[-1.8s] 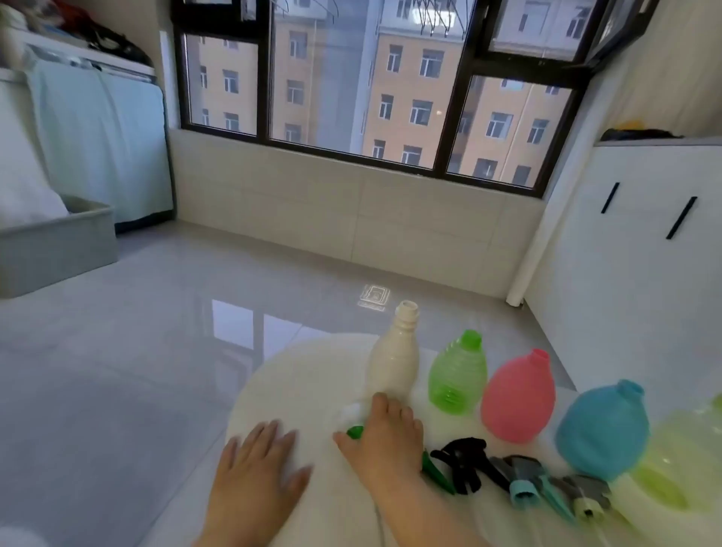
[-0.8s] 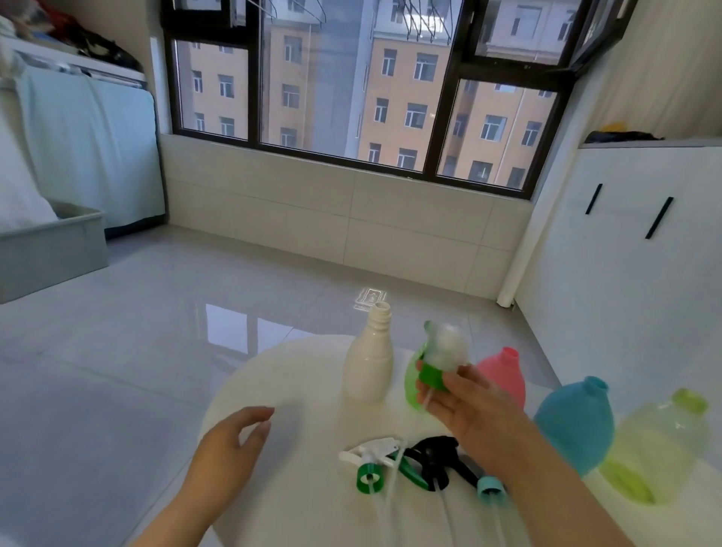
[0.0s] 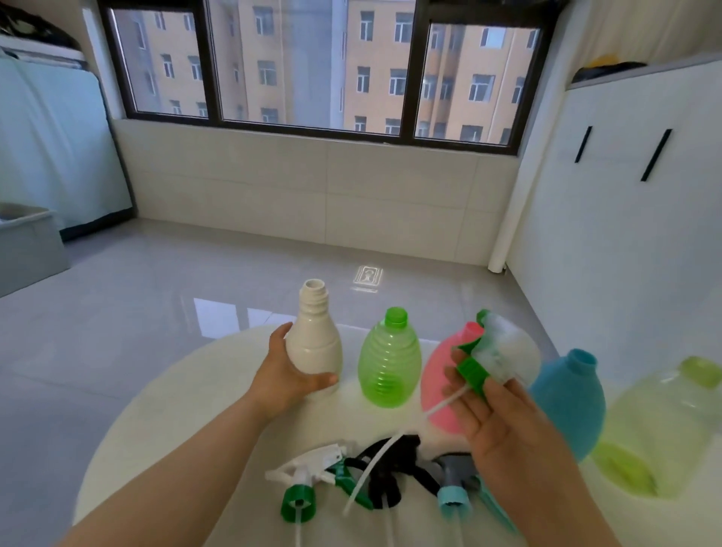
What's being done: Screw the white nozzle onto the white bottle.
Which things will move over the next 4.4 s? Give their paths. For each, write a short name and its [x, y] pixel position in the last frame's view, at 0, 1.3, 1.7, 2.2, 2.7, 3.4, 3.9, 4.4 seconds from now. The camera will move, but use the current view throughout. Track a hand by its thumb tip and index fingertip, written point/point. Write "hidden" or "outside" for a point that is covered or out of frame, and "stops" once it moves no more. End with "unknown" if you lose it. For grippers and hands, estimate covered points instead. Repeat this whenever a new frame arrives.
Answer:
white plastic bottle: [314, 341] [289, 483] [291, 489] [293, 486] [325, 480] [322, 454] [330, 473] [340, 489]
translucent spray nozzle with green collar: [496, 352] [590, 359] [429, 366] [430, 379] [432, 358] [402, 326] [410, 325] [422, 326]
left hand: [336, 378]/[296, 322] outside/[270, 436] outside/[279, 438] outside/[279, 438] outside/[304, 438] outside/[292, 410] outside/[312, 437] outside/[328, 449]
right hand: [481, 386]/[469, 355] [554, 361]/[556, 344] [387, 407]/[387, 380] [373, 401]/[390, 376] [377, 379]/[386, 366] [369, 377]/[356, 337] [366, 375]/[355, 347] [361, 366]/[389, 340]

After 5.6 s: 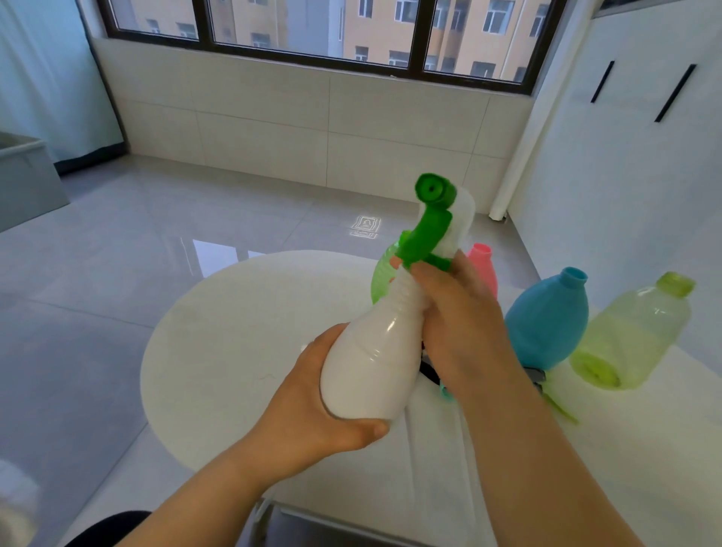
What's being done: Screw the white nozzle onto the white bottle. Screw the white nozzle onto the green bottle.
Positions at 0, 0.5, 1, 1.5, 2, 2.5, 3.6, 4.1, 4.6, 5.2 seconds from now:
white plastic bottle: [376, 356] [376, 362] [383, 370] [394, 365] [394, 380] [345, 359] [323, 271] stops
translucent spray nozzle with green collar: [439, 221] [435, 225] [483, 248] [491, 251] [465, 246] [370, 224] [337, 182] [330, 180] stops
white spray nozzle with long green trigger: [316, 354] [316, 354] [316, 354] [316, 354] [316, 354] [316, 354] [316, 354] [316, 354] [306, 362] [367, 296]
left hand: [389, 437]/[366, 331] [387, 440]/[372, 333] [391, 456]/[371, 330] [403, 458]/[390, 338] [408, 457]/[400, 340] [352, 434]/[337, 323] [278, 357]/[270, 321] [276, 357]/[268, 322] [271, 362]/[263, 326] [275, 363]/[265, 329]
right hand: [396, 264]/[399, 243] [410, 263]/[406, 247] [416, 274]/[410, 242] [420, 261]/[434, 230] [396, 260]/[400, 255] [333, 291]/[346, 267] [305, 216]/[329, 206] [306, 322]/[336, 332] [296, 365]/[317, 377] [372, 308]/[349, 321]

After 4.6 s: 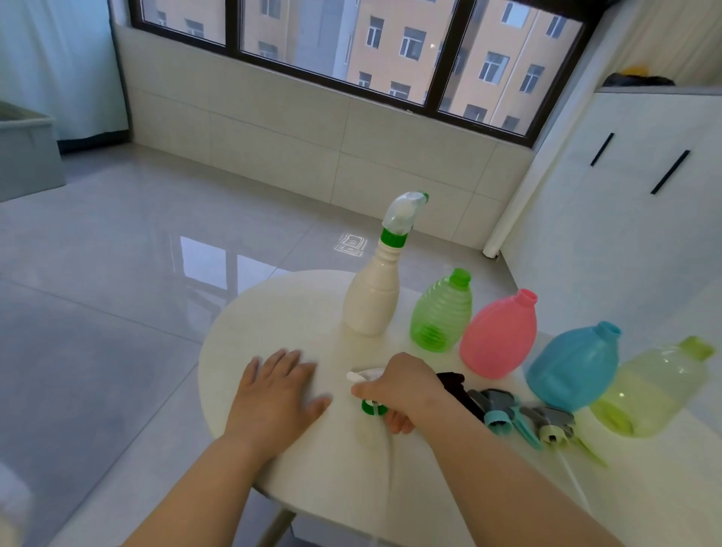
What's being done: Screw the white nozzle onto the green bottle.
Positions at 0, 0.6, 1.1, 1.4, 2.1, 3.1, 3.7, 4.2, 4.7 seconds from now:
ribbed green bottle: [441, 314] [441, 314] [441, 314] [441, 314] [453, 306] [458, 392] [482, 424] [487, 409] [492, 418]
white spray nozzle with long green trigger: [371, 387] [458, 333] [583, 374] [641, 375] [660, 371] [721, 340] [569, 342] [567, 345] [573, 333]
left hand: [329, 383]/[317, 345] [333, 384]/[319, 348] [407, 375]/[406, 352] [461, 331]/[423, 282] [469, 326]/[437, 283] [465, 461]/[454, 346] [495, 476]/[483, 379] [513, 474]/[484, 371] [522, 475]/[490, 381]
right hand: [353, 388]/[375, 402] [448, 343]/[430, 353] [554, 390]/[543, 388] [620, 394]/[595, 383] [639, 386]/[615, 374] [691, 338]/[668, 325] [523, 367]/[519, 346] [502, 343]/[509, 334] [505, 351]/[515, 328]

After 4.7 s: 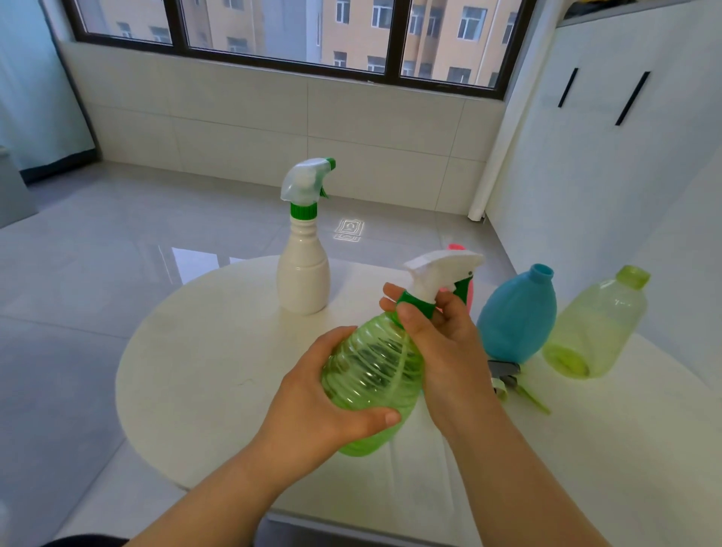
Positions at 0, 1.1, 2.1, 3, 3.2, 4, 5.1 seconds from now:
ribbed green bottle: [373, 378] [379, 386] [376, 390] [371, 387] [371, 393] [380, 395] [378, 389]
white spray nozzle with long green trigger: [438, 276] [441, 264] [450, 275] [463, 300] [469, 304] [451, 289] [439, 267]
left hand: [401, 431]/[375, 340] [395, 444]/[386, 342] [391, 454]/[385, 346] [383, 430]/[380, 347] [385, 442]/[384, 353] [389, 430]/[388, 351] [395, 433]/[383, 348]
right hand: [387, 307]/[400, 282] [408, 307]/[396, 278] [411, 312]/[392, 297] [421, 322]/[407, 305] [430, 331]/[415, 308] [394, 298]/[389, 307] [389, 301]/[403, 289]

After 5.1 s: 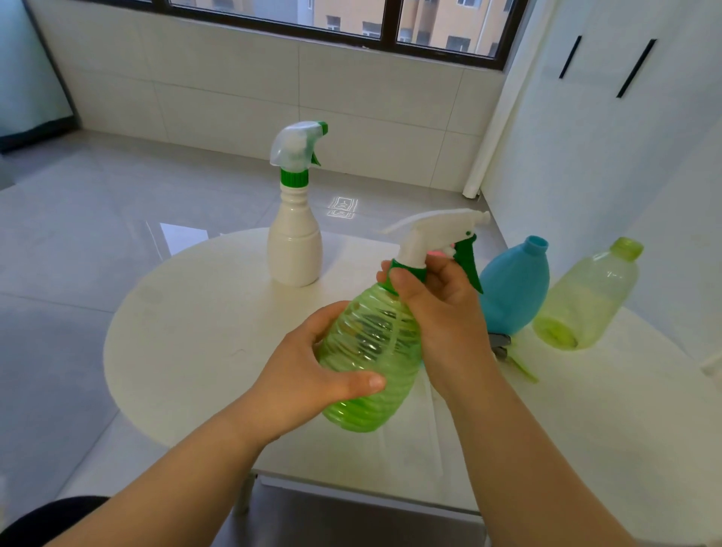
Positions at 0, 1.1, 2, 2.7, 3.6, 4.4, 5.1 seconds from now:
ribbed green bottle: [370, 355] [363, 349] [371, 359] [327, 344] [333, 351] [341, 357] [355, 351]
white spray nozzle with long green trigger: [434, 233] [378, 208] [413, 235] [373, 248] [340, 265] [351, 269] [382, 261]
left hand: [387, 398]/[376, 316] [366, 383]/[377, 322] [377, 400]/[383, 318] [350, 399]/[306, 323] [354, 379]/[327, 301] [333, 394]/[333, 299] [359, 397]/[345, 313]
right hand: [382, 269]/[397, 256] [404, 268]/[392, 245] [422, 263]/[401, 243] [348, 284]/[339, 264] [307, 306]/[331, 287] [322, 316]/[331, 291] [347, 298]/[353, 278]

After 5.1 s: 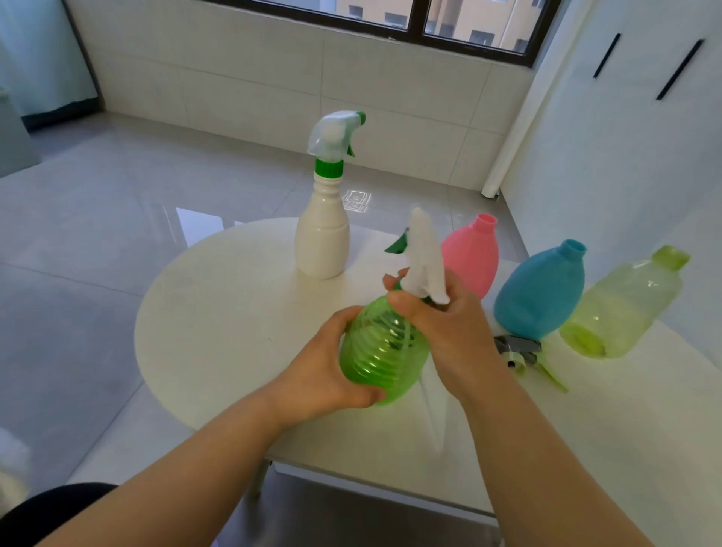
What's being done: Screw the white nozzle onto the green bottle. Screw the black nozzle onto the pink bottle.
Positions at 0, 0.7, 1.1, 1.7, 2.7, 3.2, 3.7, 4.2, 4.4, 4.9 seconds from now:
ribbed green bottle: [385, 347] [387, 355] [393, 351] [387, 352] [390, 251] [384, 255] stops
white spray nozzle with long green trigger: [422, 258] [458, 263] [469, 261] [468, 266] [419, 170] [406, 182] stops
black spray nozzle: [398, 325] [398, 325] [398, 325] [398, 325] [398, 325] [398, 325] [398, 325] [398, 325] [391, 319] [440, 287]
left hand: [389, 394]/[378, 309] [394, 408]/[387, 318] [400, 409]/[391, 319] [404, 410]/[382, 316] [343, 360]/[329, 311] [343, 356]/[332, 309] [343, 357]/[332, 310] [344, 356]/[331, 310] [343, 356]/[332, 310] [343, 358]/[336, 314]
right hand: [383, 293]/[390, 273] [397, 273]/[405, 270] [396, 280]/[396, 286] [399, 275]/[407, 282] [385, 190]/[398, 186] [374, 206]/[389, 203] [389, 219]/[415, 204] [377, 326]/[403, 308] [381, 330]/[403, 308] [444, 303]/[437, 300]

